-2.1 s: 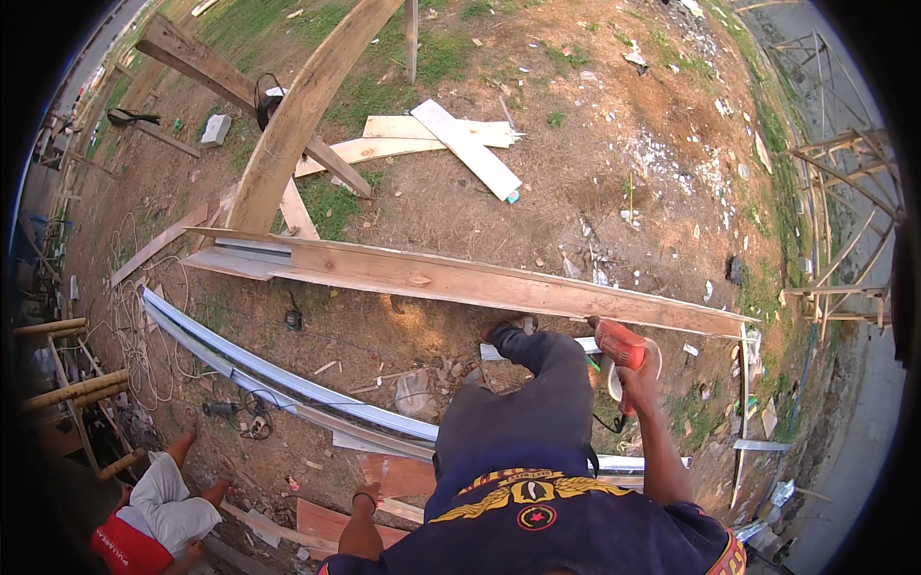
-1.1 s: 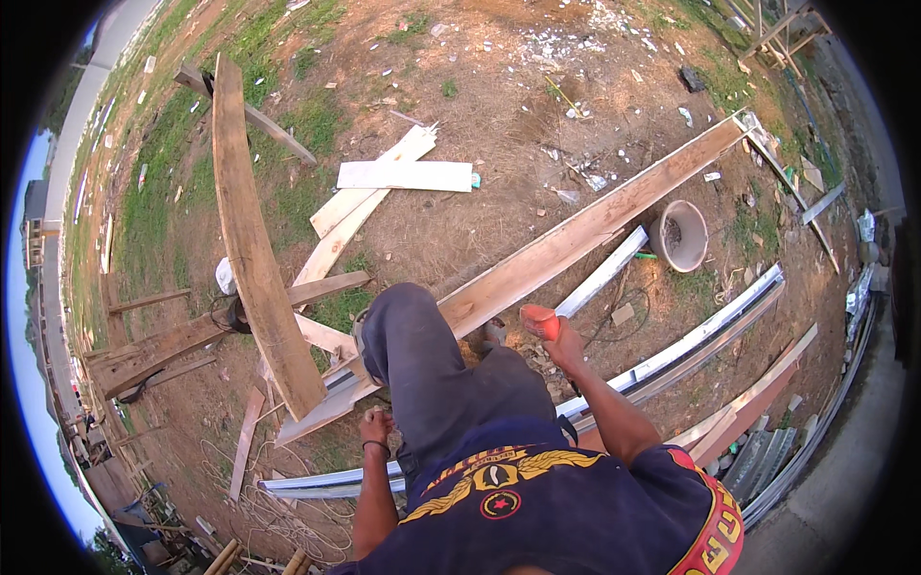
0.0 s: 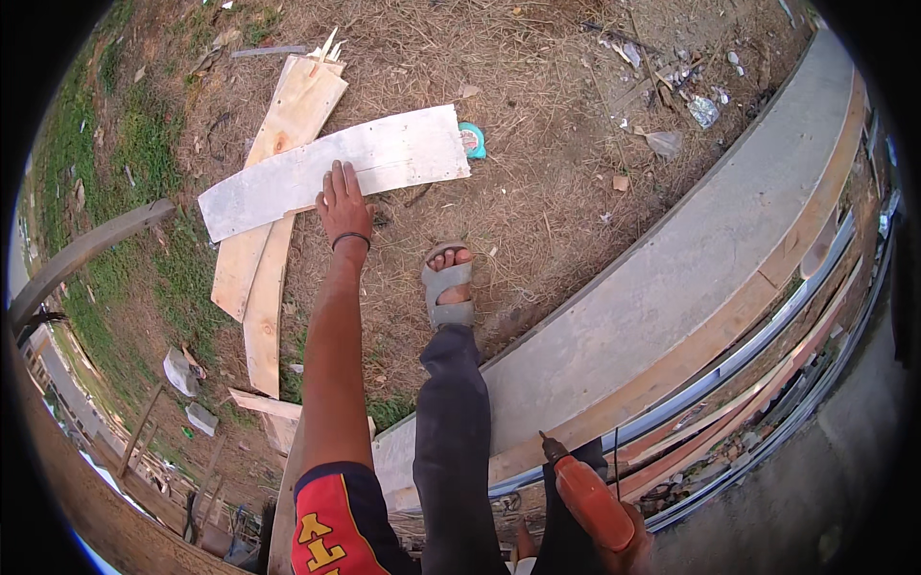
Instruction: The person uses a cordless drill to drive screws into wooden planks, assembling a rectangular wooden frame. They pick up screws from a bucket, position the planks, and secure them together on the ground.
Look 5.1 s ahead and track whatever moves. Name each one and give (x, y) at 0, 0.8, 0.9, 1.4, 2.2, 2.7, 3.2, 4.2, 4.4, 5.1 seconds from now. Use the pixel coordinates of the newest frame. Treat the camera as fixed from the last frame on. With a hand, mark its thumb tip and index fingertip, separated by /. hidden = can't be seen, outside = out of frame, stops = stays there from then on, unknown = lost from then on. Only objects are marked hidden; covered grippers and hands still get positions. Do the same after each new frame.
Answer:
orange electric drill: (590, 499) (584, 488) (580, 488) (581, 479) (588, 489) (625, 507) (644, 503) (556, 470) (544, 454) (546, 438)
short white plank: (334, 170) (329, 151) (293, 160) (231, 216) stops
small dark screws: hidden hidden hidden (377, 221) (412, 278) (600, 396) (624, 404) hidden hidden hidden
left hand: (368, 210)/(352, 168) (318, 202)/(310, 129) (292, 216)/(269, 148) (374, 208)/(379, 197) (419, 280)/(409, 276) (601, 394)/(603, 381) (625, 394)/(625, 392) (501, 411)/(492, 407) (507, 411)/(496, 400) (509, 408)/(495, 407)
right hand: (603, 533)/(619, 500) (593, 532)/(611, 502) (591, 529)/(609, 500) (582, 528)/(609, 491) (582, 534)/(624, 498) (613, 549)/(646, 514) (629, 543)/(660, 511) (551, 510)/(577, 477) (538, 496)/(561, 463) (538, 478)/(563, 441)

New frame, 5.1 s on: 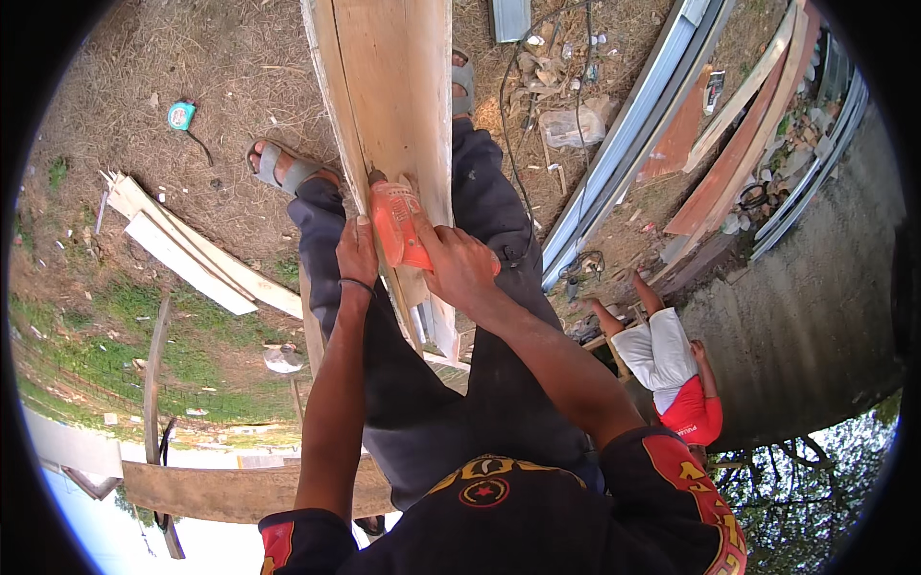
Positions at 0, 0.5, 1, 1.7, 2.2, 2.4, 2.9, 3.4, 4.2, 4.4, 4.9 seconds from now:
orange electric drill: (399, 224) (414, 235) (528, 279) (539, 403) (515, 399) (495, 396) (449, 362) (431, 329) (426, 331) stops
left hand: (362, 218)/(366, 221) (306, 236)/(323, 244) (328, 301)/(345, 303) (460, 333)/(468, 335) (475, 339)/(474, 340) (463, 338)/(460, 337) (459, 325)/(458, 322) (404, 340)/(416, 310) (411, 277)/(416, 267) stops
right hand: (432, 265)/(422, 215) (456, 262)/(431, 220) (607, 305)/(565, 266) (580, 404)/(543, 406) (549, 403)/(510, 408) (522, 400)/(485, 406) (466, 364)/(438, 371) (447, 334)/(423, 336) (441, 340)/(418, 339) stops

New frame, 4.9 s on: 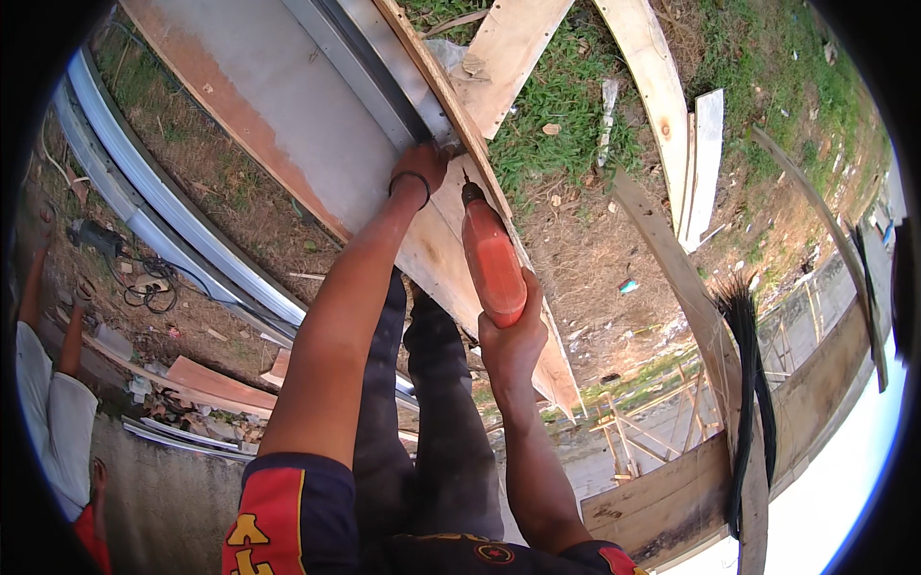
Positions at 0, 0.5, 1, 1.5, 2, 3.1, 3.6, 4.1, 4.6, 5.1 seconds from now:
orange electric drill: (494, 257) (500, 264) (492, 268) (493, 266) (496, 269) (494, 279) (495, 272) stops
left hand: (447, 150)/(433, 159) (447, 145)/(438, 159) (440, 146)/(431, 156) (462, 155)/(440, 157) (460, 154)/(441, 157) (468, 178)/(472, 178) (471, 173)/(476, 176) (446, 148)/(437, 157) (436, 153)/(436, 149) (439, 163)/(430, 136)
right hand: (492, 311)/(525, 269) (498, 316)/(533, 274) (491, 319)/(527, 280) (493, 316)/(528, 276) (494, 320)/(530, 281) (491, 333)/(528, 294) (491, 323)/(528, 285) (489, 313)/(523, 275) stops

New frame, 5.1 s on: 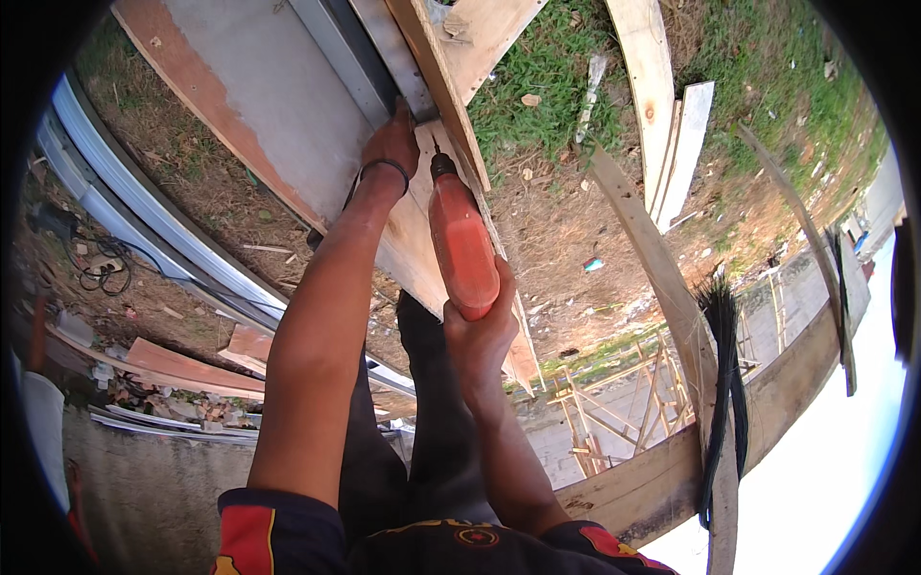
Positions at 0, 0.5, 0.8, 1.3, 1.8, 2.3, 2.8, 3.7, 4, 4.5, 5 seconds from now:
orange electric drill: (462, 241) (455, 235) (459, 232) (458, 229) (454, 228) (450, 226) (449, 224) (454, 220) (454, 216) (454, 213) (455, 266)
left hand: (407, 128)/(399, 98) (402, 129)/(397, 98) (410, 127)/(401, 101) (409, 131)/(401, 102) (403, 130)/(402, 104) (403, 129)/(406, 105) (411, 133)/(406, 107) (405, 126)/(410, 109) (404, 124)/(409, 105) (410, 120)/(412, 103) (436, 117)/(425, 122)

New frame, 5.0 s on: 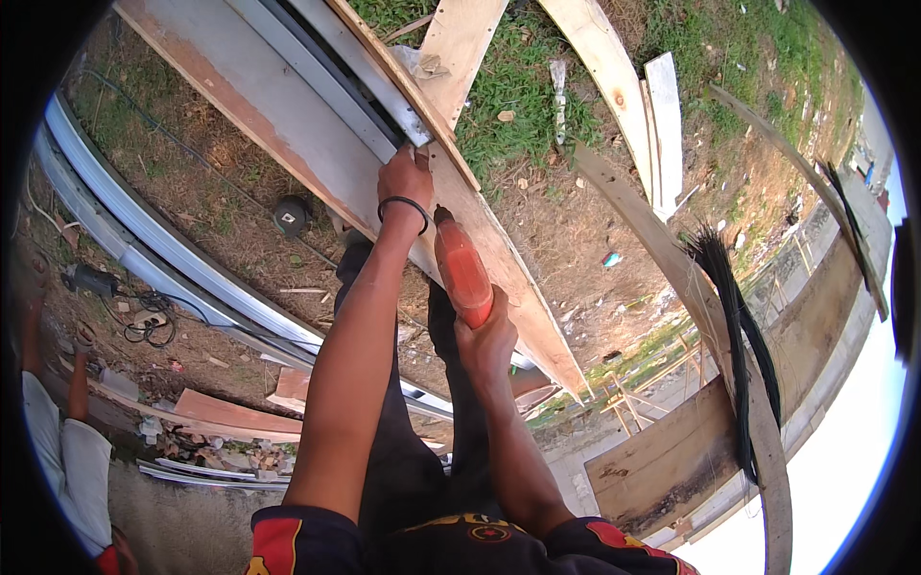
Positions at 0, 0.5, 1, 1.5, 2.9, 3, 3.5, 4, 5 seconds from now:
orange electric drill: (462, 269) (482, 320) (503, 393) (531, 435) (546, 368) (546, 361) (546, 355) (550, 352) (552, 348)
left hand: (423, 148)/(416, 155) (434, 236)/(429, 230) (448, 310)/(452, 305) (493, 342)/(506, 340) (533, 321)/(533, 321) (532, 318)/(532, 316) (521, 308)/(517, 303) (542, 325)/(550, 318) (540, 314)/(541, 306)
right hand: (462, 310)/(488, 286) (481, 369)/(510, 338) (498, 425)/(522, 404) (523, 455)/(543, 441) (537, 387)/(555, 377) (539, 378)/(556, 368) (538, 371)/(555, 362) (545, 367)/(557, 362) (550, 363)/(560, 356)

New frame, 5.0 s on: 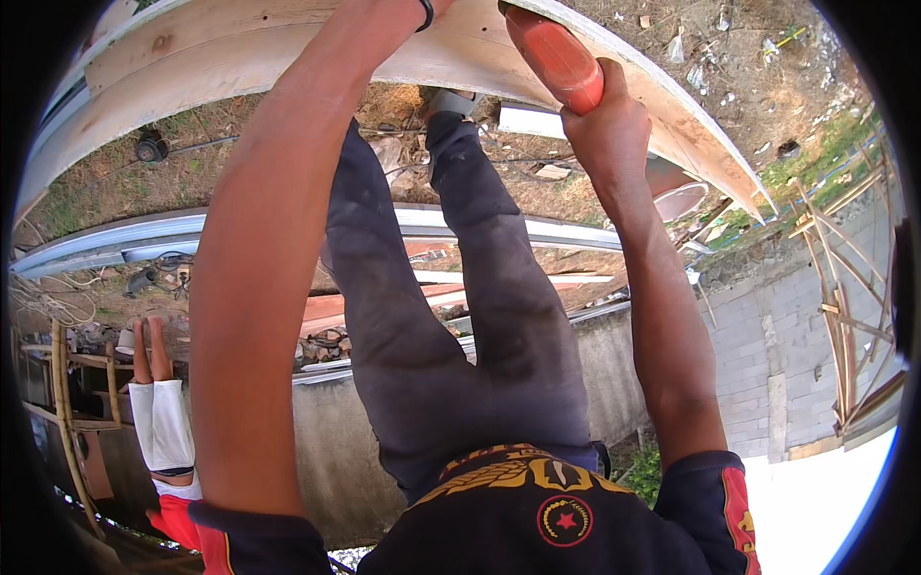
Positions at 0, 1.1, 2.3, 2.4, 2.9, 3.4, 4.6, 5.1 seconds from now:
orange electric drill: (555, 57) (555, 48) (547, 135) (547, 145) (550, 173) (555, 174) (482, 198) (458, 169)
small dark screw: hidden hidden hidden hidden hidden hidden (319, 76) (300, 51)
right hand: (574, 96)/(594, 72) (571, 87)/(589, 65) (540, 195)/(574, 163) (535, 201)/(568, 172) (550, 205)/(571, 180) (553, 221)/(576, 190) (497, 276)/(528, 214) (487, 252)/(520, 181)

